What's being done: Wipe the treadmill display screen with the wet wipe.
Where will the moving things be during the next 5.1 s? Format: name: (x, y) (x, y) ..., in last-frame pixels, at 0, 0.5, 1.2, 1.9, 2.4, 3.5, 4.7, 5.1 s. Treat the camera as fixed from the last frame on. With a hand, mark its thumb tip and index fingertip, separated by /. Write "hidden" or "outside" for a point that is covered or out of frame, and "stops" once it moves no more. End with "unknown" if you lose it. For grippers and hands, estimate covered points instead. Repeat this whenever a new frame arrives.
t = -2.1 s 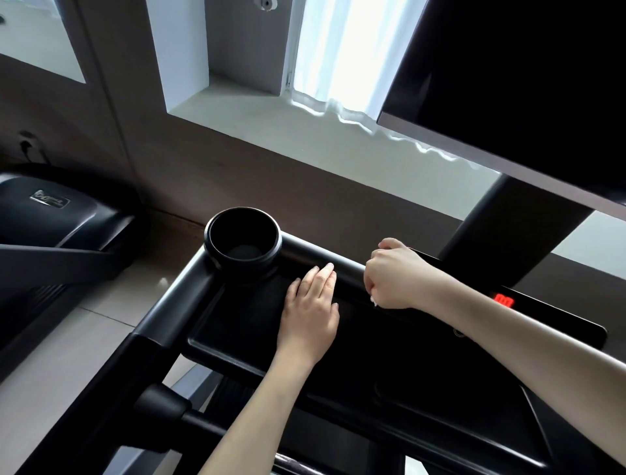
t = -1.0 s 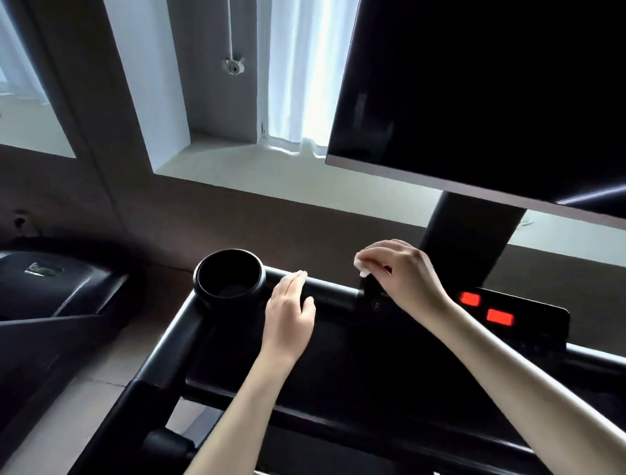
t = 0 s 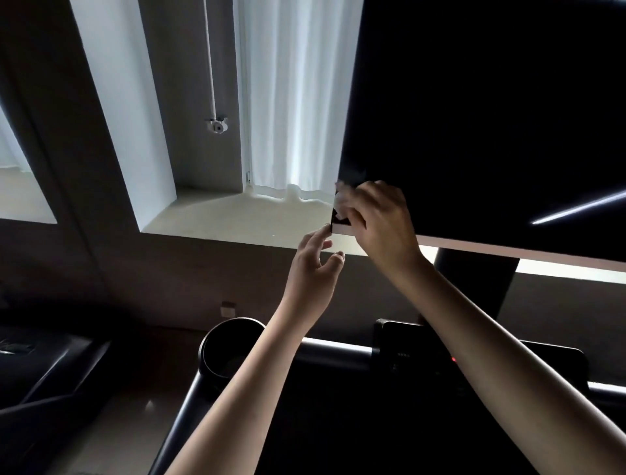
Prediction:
crumpled white wet wipe: (341, 199) (334, 217) (341, 201) (351, 155) (351, 149) (346, 105) (369, 29) (363, 15)
left hand: (336, 251)/(334, 221) (338, 252)/(334, 224) (336, 240)/(340, 220) (347, 222)/(340, 200) (354, 221)/(342, 197) (350, 221)/(340, 196) (364, 226)/(339, 185) (363, 225)/(339, 185)
right hand: (349, 202)/(343, 193) (340, 221)/(336, 218) (349, 195)/(350, 206) (361, 151)/(360, 165) (361, 147)/(358, 159) (357, 108)/(354, 122) (377, 39)/(371, 53) (381, 19)/(371, 36)

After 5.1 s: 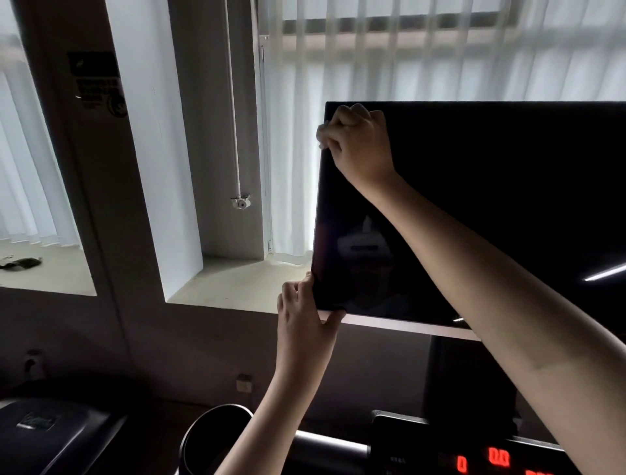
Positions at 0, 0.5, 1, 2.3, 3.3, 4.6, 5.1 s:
crumpled white wet wipe: (322, 135) (331, 108) (358, 107) (338, 183) (330, 241) (348, 289) (344, 285)
right hand: (338, 136)/(330, 150) (345, 110)/(334, 118) (370, 106)/(361, 106) (349, 182)/(343, 193) (342, 242)/(339, 251) (359, 284)/(352, 292) (354, 286)/(347, 288)

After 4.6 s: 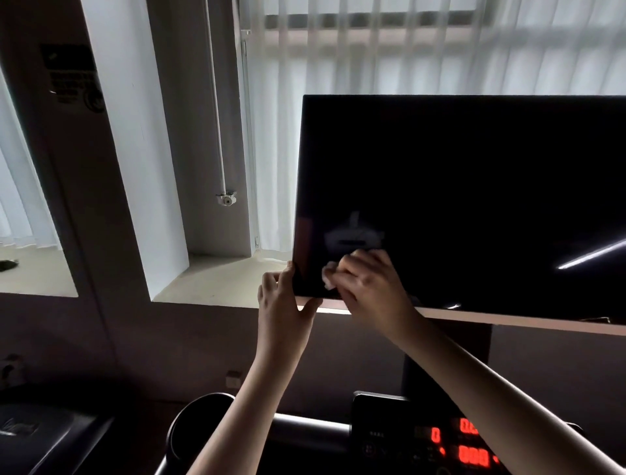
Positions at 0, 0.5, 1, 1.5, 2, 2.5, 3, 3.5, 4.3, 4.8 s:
crumpled white wet wipe: (328, 275) (324, 273) (344, 214) (330, 216) (353, 167) (349, 154) (341, 137) (357, 101) (370, 117) (357, 145)
left hand: (316, 298)/(293, 261) (322, 296)/(295, 262) (329, 297)/(295, 260) (329, 301)/(301, 258) stops
right hand: (338, 270)/(332, 278) (334, 273)/(327, 275) (354, 219)/(347, 220) (341, 217)/(334, 217) (360, 170)/(354, 175) (359, 158)/(354, 163) (350, 142)/(346, 147) (370, 103)/(360, 108) (380, 123)/(372, 128) (369, 155)/(362, 160)

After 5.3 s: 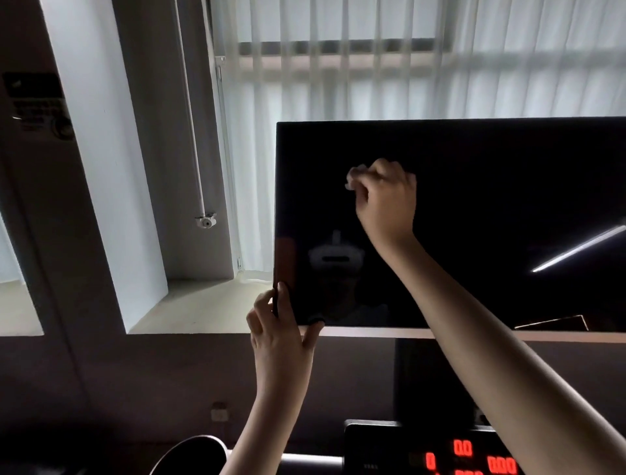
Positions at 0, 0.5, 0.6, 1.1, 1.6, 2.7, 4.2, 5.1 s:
crumpled white wet wipe: (352, 179) (329, 234) (346, 218) (326, 276) (340, 273) (349, 293) (359, 171) (381, 124)
left hand: (316, 329)/(278, 289) (317, 327)/(279, 289) (316, 326)/(279, 288) (316, 326)/(280, 288) (316, 328)/(280, 291) (330, 330)/(303, 287) stops
right hand: (361, 180)/(355, 186) (335, 232)/(334, 241) (355, 217)/(352, 225) (330, 271)/(330, 280) (348, 274)/(343, 282) (359, 293)/(351, 294) (369, 180)/(360, 179) (392, 127)/(381, 123)

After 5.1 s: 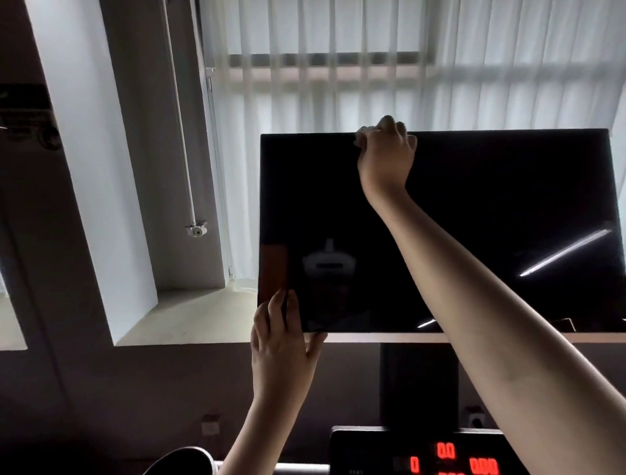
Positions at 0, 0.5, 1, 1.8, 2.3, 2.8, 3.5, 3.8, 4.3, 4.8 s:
crumpled white wet wipe: (361, 136) (342, 170) (344, 198) (346, 245) (334, 290) (352, 304) (381, 307) (386, 283) (368, 292) (383, 225)
left hand: (318, 339)/(288, 298) (318, 338)/(287, 298) (318, 336)/(286, 298) (317, 335)/(286, 297) (316, 336)/(286, 298) (316, 336)/(285, 298) (317, 338)/(309, 299) (341, 332)/(312, 304) (363, 326)/(313, 306) (357, 334)/(332, 299)
right hand: (372, 138)/(362, 135) (350, 175)/(346, 180) (351, 200)/(346, 208) (357, 245)/(347, 246) (345, 290)/(336, 293) (363, 302)/(353, 306) (391, 316)/(378, 308) (397, 286)/(385, 283) (379, 292)/(370, 296) (396, 228)/(387, 228)

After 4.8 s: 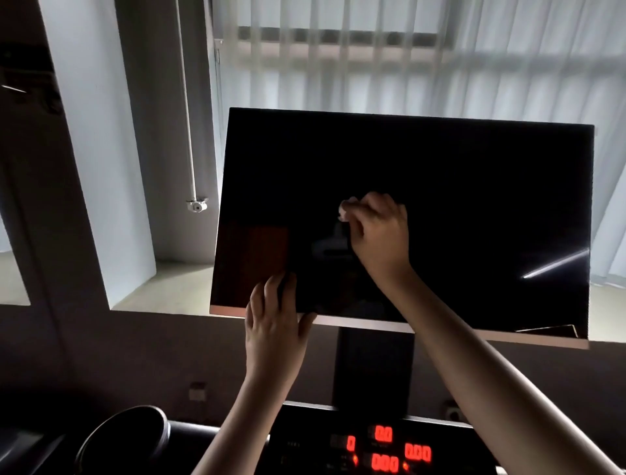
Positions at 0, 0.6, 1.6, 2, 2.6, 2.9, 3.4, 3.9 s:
crumpled white wet wipe: (344, 210) (349, 178) (367, 117) (362, 133) (357, 167) (362, 184) (362, 221) (347, 263)
right hand: (358, 213)/(348, 213) (361, 186)/(351, 184) (377, 117)/(368, 117) (367, 135)/(360, 137) (367, 170)/(359, 176) (371, 186)/(364, 191) (373, 219)/(367, 223) (358, 264)/(349, 260)

